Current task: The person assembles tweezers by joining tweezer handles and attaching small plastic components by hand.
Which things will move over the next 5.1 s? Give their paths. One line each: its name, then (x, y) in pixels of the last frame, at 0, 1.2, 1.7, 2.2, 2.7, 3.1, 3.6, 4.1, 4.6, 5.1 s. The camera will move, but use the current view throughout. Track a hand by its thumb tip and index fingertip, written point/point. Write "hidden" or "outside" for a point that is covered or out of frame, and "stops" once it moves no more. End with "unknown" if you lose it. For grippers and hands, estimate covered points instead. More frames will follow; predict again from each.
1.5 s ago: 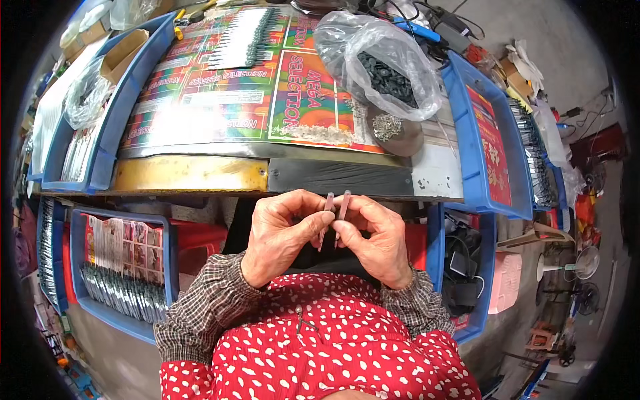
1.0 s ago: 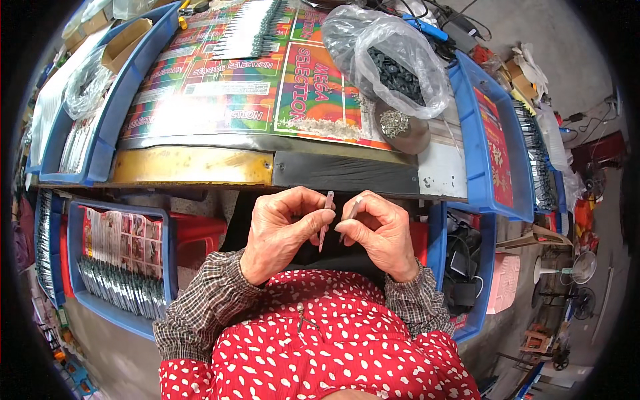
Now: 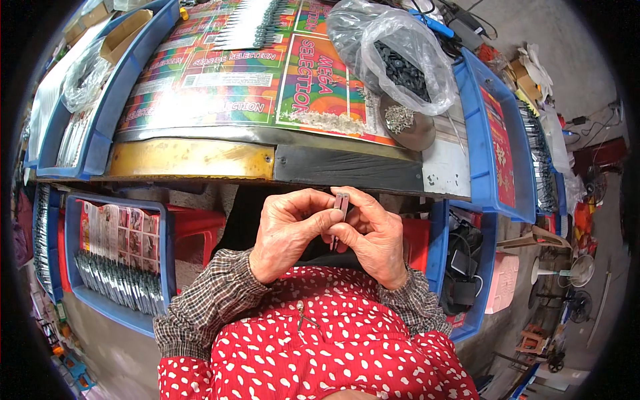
metal tweezer half: (335, 218) (339, 198) (320, 188) (317, 192) (323, 195) (330, 213) (332, 222) (323, 233) (322, 237) (325, 230)
metal tweezer half: (342, 216) (342, 202) (321, 193) (318, 196) (325, 199) (331, 218) (333, 225) (324, 236) (323, 240) (326, 232)
dark plastic end piece: hidden hidden hidden hidden (400, 155) (366, 206) (356, 217) (342, 229) (339, 233) (342, 225)
left hand: (335, 211)/(341, 207) (344, 211)/(344, 191) (319, 197)/(323, 180) (313, 203)/(320, 185) (321, 205)/(326, 185) (328, 222)/(333, 204) (331, 230)/(337, 213) (326, 239)/(329, 223) (324, 242)/(327, 227) (326, 232)/(330, 219)
right hand: (328, 227)/(336, 187) (355, 198)/(351, 183) (411, 84)/(410, 76) (398, 74)/(399, 63) (395, 162)/(401, 135) (360, 216)/(360, 193) (354, 223)/(349, 204) (345, 233)/(337, 220) (340, 236)/(332, 225) (343, 230)/(340, 214)

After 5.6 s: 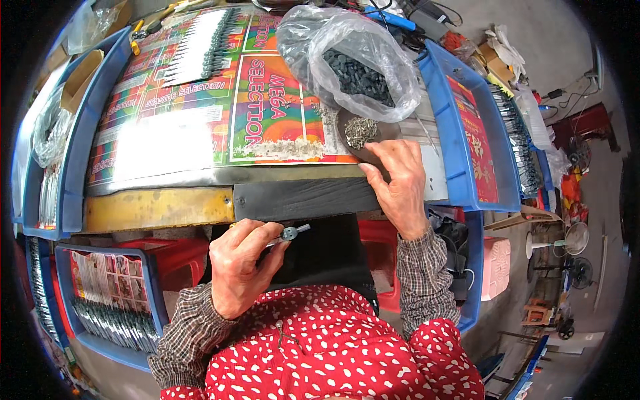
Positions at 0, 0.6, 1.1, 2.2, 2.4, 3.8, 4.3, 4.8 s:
metal tweezer half: (275, 240) (276, 238) (277, 246) (297, 255) (298, 253) (283, 234) (289, 238) (290, 251)
metal tweezer half: (276, 243) (277, 241) (278, 249) (298, 256) (299, 254) (284, 237) (290, 241) (291, 252)
dark plastic end piece: (292, 233) (293, 230) (296, 237) (302, 252) (301, 251) (294, 231) (300, 233) (302, 245)
left hand: (279, 245)/(277, 231) (280, 240)/(280, 228) (282, 248)/(282, 234) (292, 262)/(293, 248) (292, 260)/(293, 246) (279, 243)/(280, 228) (284, 246)/(285, 231) (291, 258)/(291, 243)
right hand: (365, 165)/(371, 147) (361, 164)/(365, 144) (366, 160)/(369, 155) (310, 250)/(311, 241) (313, 253)/(309, 240) (359, 165)/(362, 147) (368, 159)/(370, 156) (311, 244)/(312, 237)

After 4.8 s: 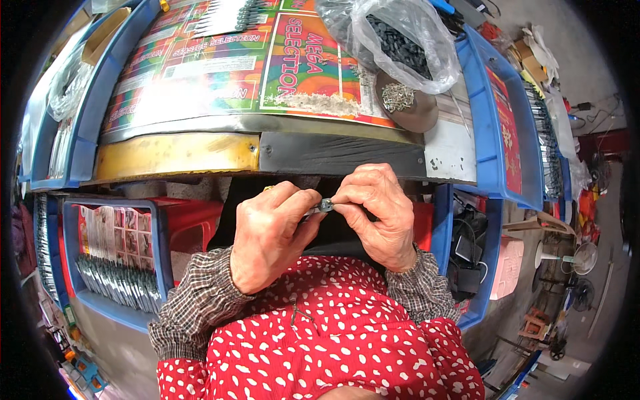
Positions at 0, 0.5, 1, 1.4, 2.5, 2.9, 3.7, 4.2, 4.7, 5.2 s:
metal tweezer half: (313, 210) (318, 208) (320, 208) hidden hidden hidden (312, 205) (313, 208) (276, 163) (242, 118)
metal tweezer half: (314, 212) (319, 210) (321, 210) hidden hidden hidden (313, 208) (314, 210) (278, 165) (243, 122)
dark plastic end piece: (327, 205) (327, 205) (329, 205) (328, 203) hidden hidden (319, 203) (325, 203) (323, 203) (260, 108)
left hand: (313, 218)/(315, 201) (315, 218)/(315, 202) (318, 218)/(318, 202) (316, 215)/(319, 199) (329, 204)/(320, 200) (343, 213)/(325, 204) (306, 212)/(307, 202) (313, 214)/(316, 198) (313, 210)/(320, 197) (249, 117)/(250, 99)
right hand: (337, 205)/(339, 196) (335, 209)/(339, 199) (333, 207)/(337, 198) (335, 215)/(333, 198) (353, 203)/(347, 186) (360, 184)/(355, 186) (325, 194)/(323, 189) (330, 194)/(328, 193) (325, 192)/(322, 191) (360, 163)/(364, 146)

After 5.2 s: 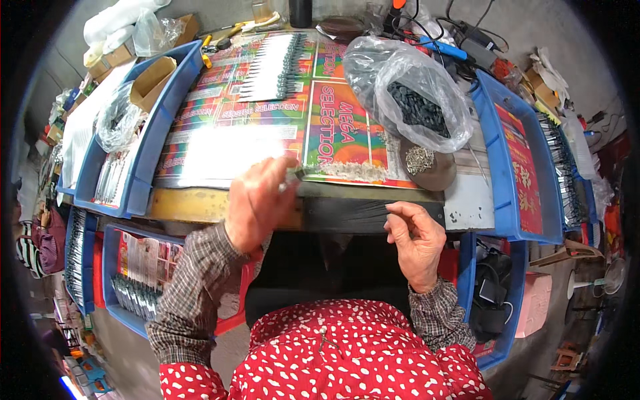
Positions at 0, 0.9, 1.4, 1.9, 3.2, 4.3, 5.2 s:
metal tweezer half: hidden hidden hidden hidden hidden (288, 187) (366, 264)
metal tweezer half: hidden hidden hidden hidden hidden (529, 184) (391, 262)
left hand: (292, 180)/(293, 165) (267, 106)/(274, 99) (175, 134)/(179, 127) (132, 168)/(133, 165) (111, 139)/(109, 132) (279, 200)/(284, 190) (371, 258)/(372, 253)
right hand: (387, 219)/(390, 205) (389, 218)/(386, 212) (397, 213)/(394, 209) (397, 210)/(394, 207) (521, 199)/(522, 198) (528, 193)/(530, 188) (381, 271)/(381, 262)

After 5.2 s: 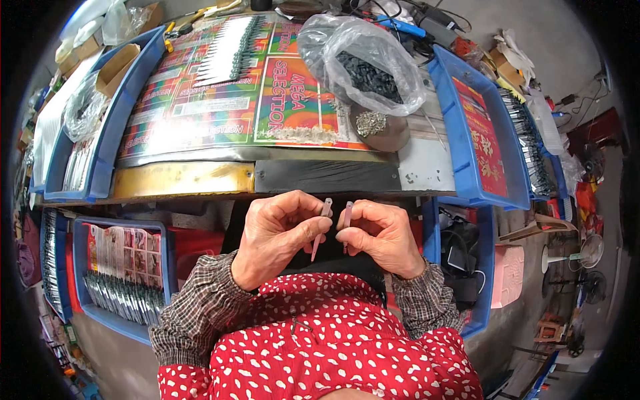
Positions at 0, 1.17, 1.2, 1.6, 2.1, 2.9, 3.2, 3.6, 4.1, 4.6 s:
metal tweezer half: (321, 226) (321, 225) (321, 225) (321, 226) (316, 240) (313, 210) (302, 207) (292, 202) stops
metal tweezer half: (347, 224) (328, 224) (328, 224) (328, 225) (321, 242) (315, 214) (303, 211) (294, 206) stops
left hand: (325, 219)/(326, 214) (322, 224)/(327, 219) (322, 224)/(327, 219) (322, 224)/(327, 219) (322, 233)/(324, 234) (316, 218)/(316, 204) (300, 214)/(303, 201) (289, 213)/(291, 195) stops
right hand: (338, 233)/(337, 225) (318, 238)/(320, 201) (317, 238)/(320, 201) (318, 239)/(319, 199) (327, 231)/(322, 197) (337, 201)/(336, 192) (394, 115)/(391, 112) (387, 95)/(387, 90) (379, 101)/(383, 93) (381, 97)/(381, 90)

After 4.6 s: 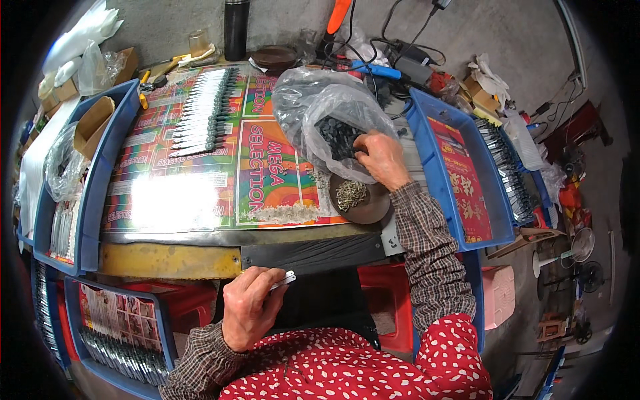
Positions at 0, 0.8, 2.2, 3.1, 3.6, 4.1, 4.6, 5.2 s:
metal tweezer half: (282, 280) (294, 292) (301, 314) (298, 312) (297, 301) (276, 290) (280, 290) (283, 294)
metal tweezer half: (284, 283) (296, 296) (302, 316) (299, 313) (298, 303) (277, 291) (281, 292) (284, 297)
dark plastic end piece: hidden (334, 269) (316, 307) (312, 305) (310, 295) (291, 282) (295, 283) (297, 288)
left hand: (281, 287)/(280, 276) (295, 298)/(294, 286) (304, 318)/(302, 306) (301, 314)/(300, 304) (299, 305)/(298, 294) (278, 293)/(277, 281) (282, 293)/(282, 282) (285, 296)/(285, 286)
right hand: (359, 154)/(358, 146) (337, 273)/(330, 260) (319, 308)/(309, 300) (314, 309)/(308, 298) (330, 279)/(328, 263) (353, 221)/(360, 201) (351, 221)/(361, 199) (355, 222)/(360, 214)

